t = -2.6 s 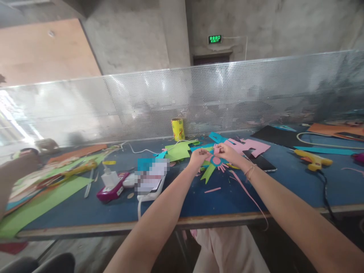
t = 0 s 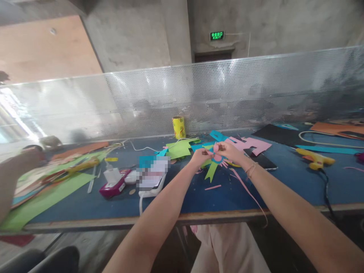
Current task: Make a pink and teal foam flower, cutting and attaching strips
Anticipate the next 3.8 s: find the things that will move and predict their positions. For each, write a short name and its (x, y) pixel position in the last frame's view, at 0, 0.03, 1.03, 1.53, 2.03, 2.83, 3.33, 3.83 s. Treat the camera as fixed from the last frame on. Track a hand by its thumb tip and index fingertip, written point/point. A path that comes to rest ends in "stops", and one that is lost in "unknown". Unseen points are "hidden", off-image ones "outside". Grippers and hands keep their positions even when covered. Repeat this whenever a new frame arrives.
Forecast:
pink and teal foam flower with green tail: (217, 157) (217, 157) (204, 156) (203, 155) (201, 154) (201, 154) (204, 158) (203, 157)
short green foam strip: hidden hidden hidden hidden (215, 151) (215, 151) (218, 152) (221, 146)
left hand: (216, 156)/(211, 156) (215, 156)/(211, 156) (200, 156)/(196, 150) unknown
right hand: (217, 153)/(216, 150) (217, 153)/(216, 150) (219, 163)/(217, 158) (221, 162)/(216, 159) (221, 152)/(220, 151) (231, 142)/(227, 141) (223, 152)/(220, 148) (223, 150)/(220, 149)

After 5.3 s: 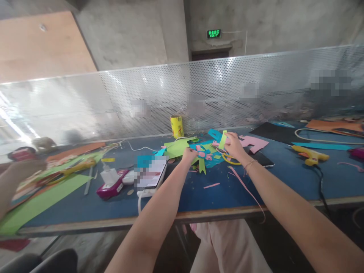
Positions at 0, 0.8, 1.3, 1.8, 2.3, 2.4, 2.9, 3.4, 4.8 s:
short green foam strip: (222, 140) (212, 149) (212, 149) (212, 149) hidden hidden hidden hidden hidden
left hand: (199, 155)/(196, 152) (201, 156)/(194, 153) (202, 156)/(196, 154) (202, 152)/(197, 150) (210, 149)/(208, 152) (210, 149)/(208, 152) (211, 147)/(209, 149) stops
right hand: (227, 145)/(222, 134) (220, 149)/(217, 149) (220, 152)/(220, 156) (221, 149)/(217, 150) (212, 153)/(211, 150) (212, 153)/(213, 150) (210, 153)/(211, 152) (210, 148)/(210, 151) (213, 147)/(211, 144)

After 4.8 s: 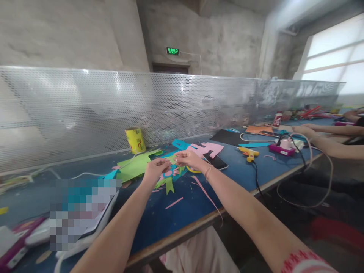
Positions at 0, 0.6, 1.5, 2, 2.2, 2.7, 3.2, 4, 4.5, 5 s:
small pink foam piece: (173, 160) (175, 161) (177, 159) (173, 157) (173, 157) (172, 158) (174, 159) (174, 158) (177, 156) (179, 156)
left hand: (173, 162)/(169, 163) (175, 163)/(172, 164) (176, 162)/(175, 166) (170, 160)/(170, 165) (170, 159)/(170, 164) (169, 157)/(169, 162) (171, 158)/(171, 163) (173, 160)/(173, 165) (168, 169)/(162, 168) (171, 176)/(163, 165)
right hand: (175, 160)/(174, 156) (174, 161)/(176, 166) (178, 153)/(184, 163) (175, 155)/(181, 165) (175, 154)/(182, 162) (176, 153)/(183, 161) (178, 152)/(185, 160) (174, 159)/(180, 166) (178, 157)/(184, 163) (182, 158)/(183, 163)

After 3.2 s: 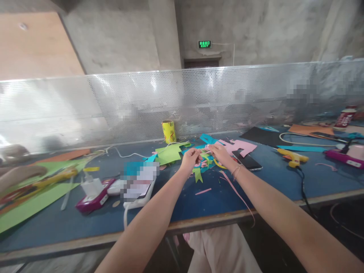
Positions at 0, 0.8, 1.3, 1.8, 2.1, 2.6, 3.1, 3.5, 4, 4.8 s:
pink and teal foam flower with green tail: (198, 165) (198, 165) (196, 164) (196, 162) (197, 158) (187, 149) (193, 151) stops
left hand: (201, 150)/(200, 155) (203, 152)/(202, 157) (197, 160)/(191, 158) (199, 167)/(192, 156) (200, 160)/(196, 158) (191, 147)/(188, 149) (197, 148)/(194, 149) (197, 148)/(194, 148) (199, 151)/(195, 150) (200, 153)/(193, 149)
right hand: (208, 145)/(214, 154) (204, 151)/(209, 158) (208, 150)/(213, 156) (210, 152)/(211, 156) (211, 150)/(213, 155) (207, 149)/(208, 154) (204, 153)/(206, 158) (204, 152)/(205, 158) (203, 153)/(204, 159) (203, 152)/(201, 156)

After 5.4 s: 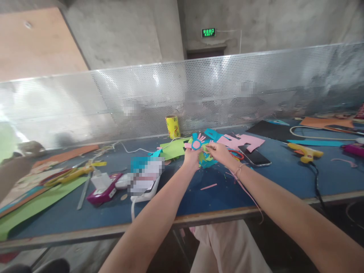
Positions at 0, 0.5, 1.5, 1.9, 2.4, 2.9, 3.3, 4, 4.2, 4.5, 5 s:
yellow-handled scissors: (226, 159) (226, 159) (226, 159) (226, 159) (226, 159) (226, 159) (226, 159) (226, 159) (226, 159) (229, 157) (222, 140)
left hand: (205, 148)/(198, 144) (209, 150)/(203, 145) (209, 150)/(203, 145) (205, 148)/(199, 144) (204, 147)/(198, 144) (203, 147)/(197, 144) (202, 146)/(197, 143) (199, 147)/(193, 143) (197, 149)/(192, 146) (198, 149)/(193, 146) (201, 148)/(196, 145)
right hand: (206, 148)/(203, 150) (207, 147)/(210, 151) (207, 146)/(209, 148) (210, 142)/(210, 147) (208, 148)/(209, 149) (208, 148)/(209, 150) (208, 148)/(208, 150) (216, 145)/(217, 148) (223, 155)/(225, 153) (222, 159)/(227, 159) (207, 147)/(213, 148)

